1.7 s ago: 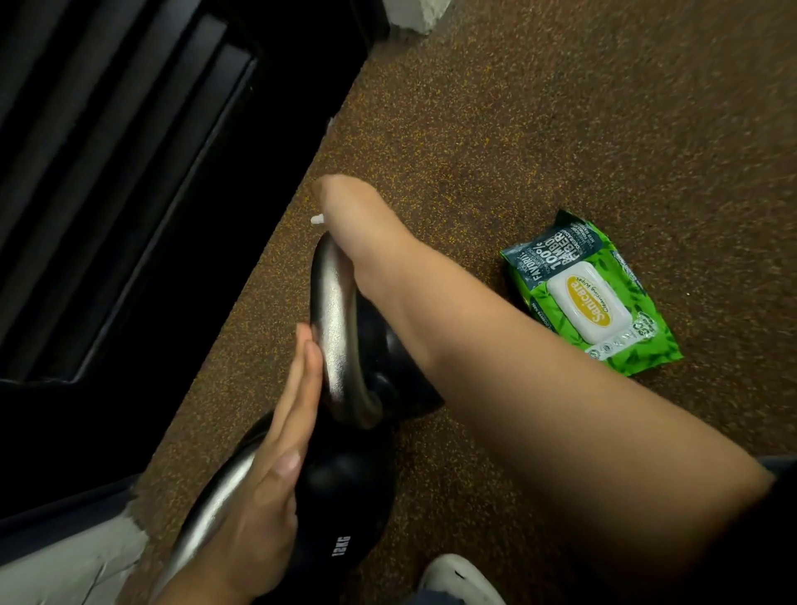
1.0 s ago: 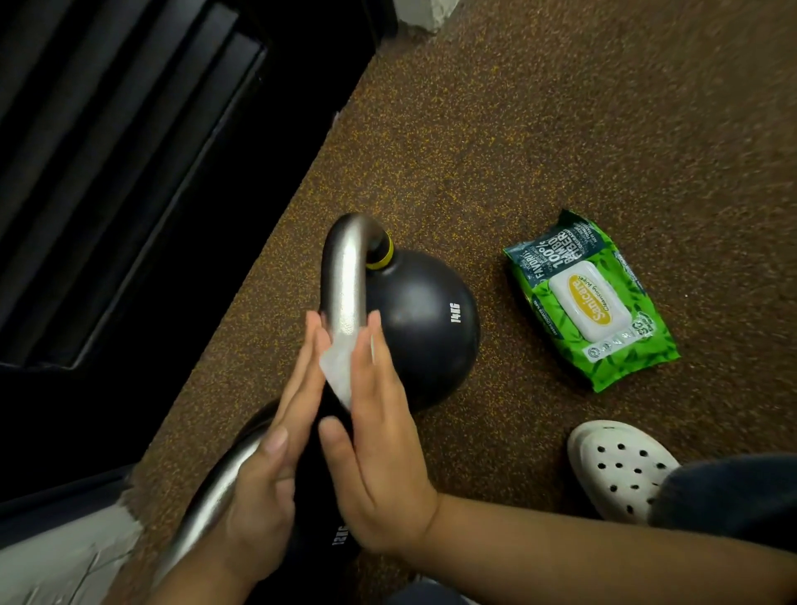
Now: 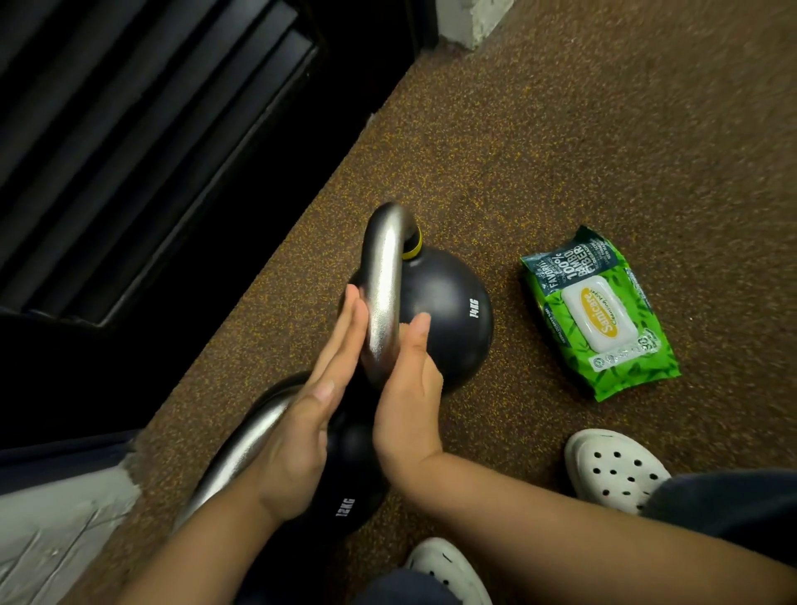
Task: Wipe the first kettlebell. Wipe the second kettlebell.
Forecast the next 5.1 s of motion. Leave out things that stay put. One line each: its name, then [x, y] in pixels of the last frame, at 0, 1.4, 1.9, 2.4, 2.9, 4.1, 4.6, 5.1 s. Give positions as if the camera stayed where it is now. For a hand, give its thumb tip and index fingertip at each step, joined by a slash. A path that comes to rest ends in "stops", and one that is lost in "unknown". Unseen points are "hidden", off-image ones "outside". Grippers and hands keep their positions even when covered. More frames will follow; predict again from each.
white wet wipe: hidden [55, 474] [284, 386] [270, 406] [257, 426] [294, 403] [199, 494] [196, 555]
left hand: [349, 368]/[371, 309] [30, 497]/[73, 438] [277, 404]/[275, 362] [328, 395]/[305, 372] [277, 492]/[282, 420] [307, 433]/[317, 391] [157, 480]/[219, 455] [161, 540]/[207, 500]
right hand: [410, 305]/[352, 326] [101, 435]/[122, 393] [331, 440]/[318, 378] [326, 465]/[325, 405] [323, 476]/[331, 407] stops

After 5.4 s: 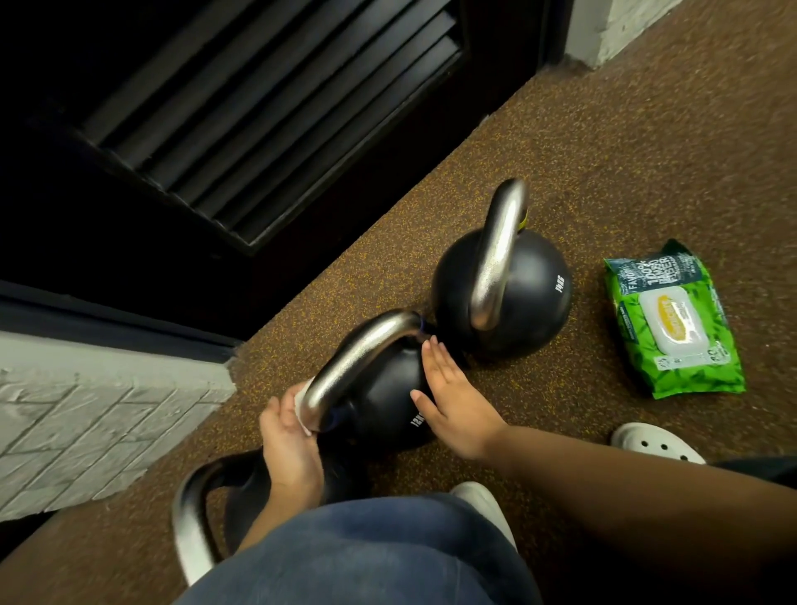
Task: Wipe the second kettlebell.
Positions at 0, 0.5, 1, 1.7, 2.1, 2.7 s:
white wet wipe: [303, 407] [367, 342] [348, 352] [318, 366] [303, 395] [332, 356]
left hand: [283, 399]/[331, 383] [353, 289]/[395, 336] [436, 286]/[419, 316] [306, 387]/[330, 349] [306, 402]/[301, 371] [303, 341]/[341, 347]

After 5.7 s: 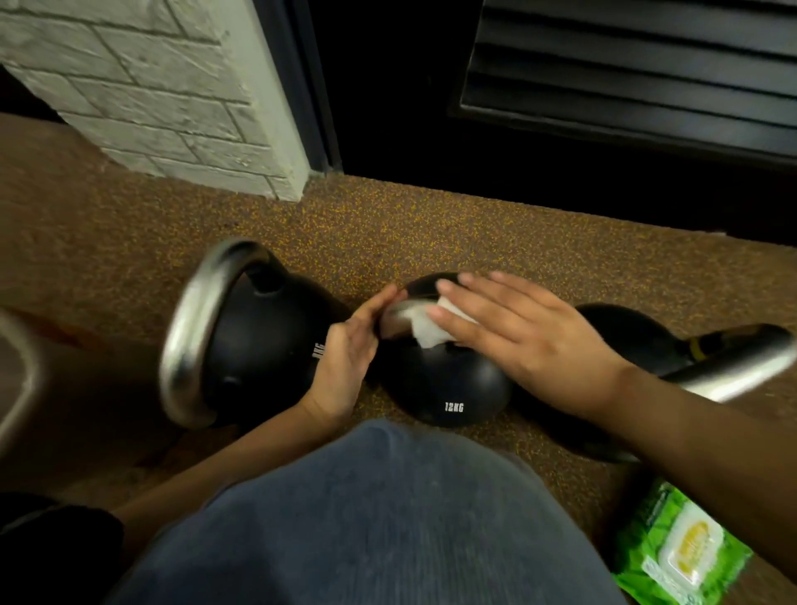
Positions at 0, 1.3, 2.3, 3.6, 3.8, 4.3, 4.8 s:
white wet wipe: [437, 323] [544, 342] [397, 296] [455, 313] [453, 313] [505, 308] [554, 331]
left hand: [365, 311]/[398, 291] [366, 321]/[401, 293] [333, 307]/[384, 285] [342, 304]/[381, 285] [344, 304]/[380, 286] [350, 307]/[385, 287] [395, 315]/[398, 287]
right hand: [483, 321]/[440, 290] [533, 331]/[566, 281] [412, 336]/[323, 293] [453, 330]/[424, 278] [454, 290]/[463, 281] [527, 308]/[522, 277] [576, 341]/[586, 308]

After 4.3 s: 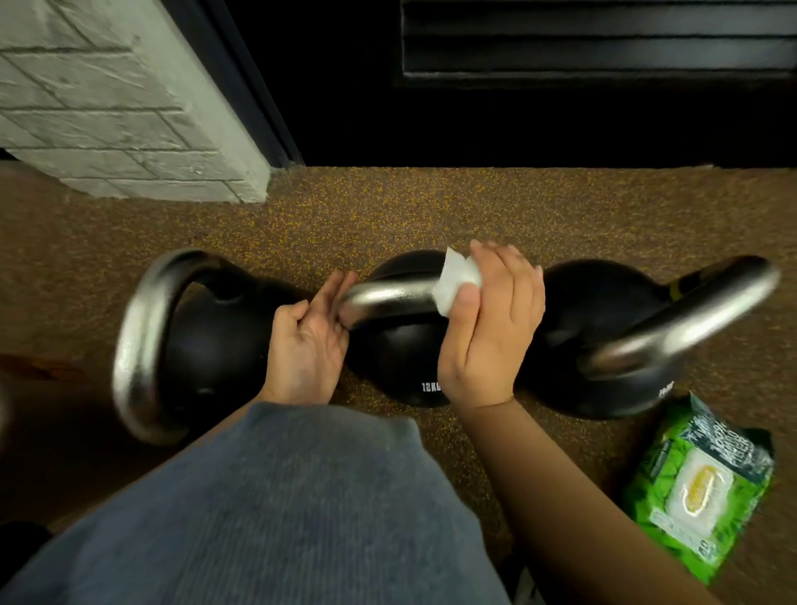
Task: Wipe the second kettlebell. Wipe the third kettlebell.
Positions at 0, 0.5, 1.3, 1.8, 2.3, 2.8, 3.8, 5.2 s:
white wet wipe: [456, 279] [512, 296] [532, 302] [532, 305] [420, 281] [380, 281] hidden [104, 256]
left hand: [309, 302]/[346, 275] [340, 304]/[356, 274] [337, 292]/[361, 268] [324, 292]/[354, 272] [320, 293]/[354, 275] [310, 299]/[360, 284] [306, 265]/[334, 240] [78, 255]/[73, 221]
right hand: [474, 277]/[472, 245] [533, 304]/[544, 267] [535, 307]/[543, 275] [533, 308]/[549, 288] [435, 283]/[426, 243] [405, 326]/[323, 309] [333, 269]/[337, 256] [119, 252]/[121, 221]

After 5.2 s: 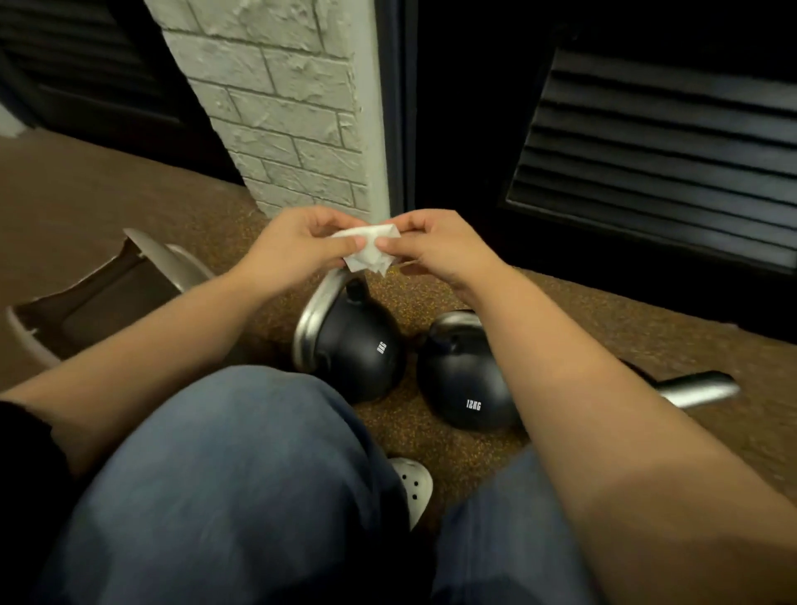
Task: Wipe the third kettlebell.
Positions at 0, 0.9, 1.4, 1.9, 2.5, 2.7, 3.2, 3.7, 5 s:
white wet wipe: [369, 247] [333, 242] [357, 267] [354, 278] [350, 293] [349, 298] [358, 264] [358, 271] [353, 270]
left hand: [362, 243]/[369, 229] [334, 229]/[338, 215] [354, 251]/[357, 254] [370, 257]/[367, 252] [363, 277]/[370, 259] [347, 260]/[344, 248] [366, 251]/[369, 259] [360, 261]/[357, 270] [355, 263]/[353, 286]
right hand: [378, 247]/[377, 235] [342, 229]/[339, 230] [398, 304]/[393, 255] [379, 301]/[379, 275] [355, 316]/[378, 296] stops

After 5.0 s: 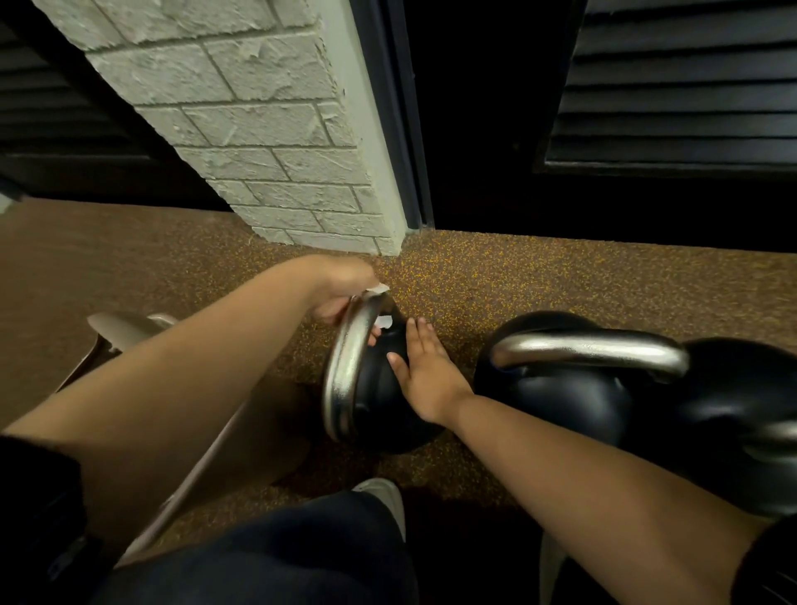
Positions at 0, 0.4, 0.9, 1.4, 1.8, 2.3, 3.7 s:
white wet wipe: [379, 299] [354, 349] [368, 291] [368, 296] [368, 300] hidden [341, 387]
left hand: [379, 289]/[383, 319] [352, 341]/[341, 304] [389, 338]/[390, 284] [393, 289]/[380, 290] [373, 289]/[361, 292] [394, 335]/[395, 273] [335, 380]/[328, 329]
right hand: [394, 354]/[415, 320] [392, 353]/[414, 320] [393, 353]/[414, 320] [394, 354]/[415, 321] [393, 355]/[415, 320] [395, 356]/[416, 322] [404, 318]/[399, 285]

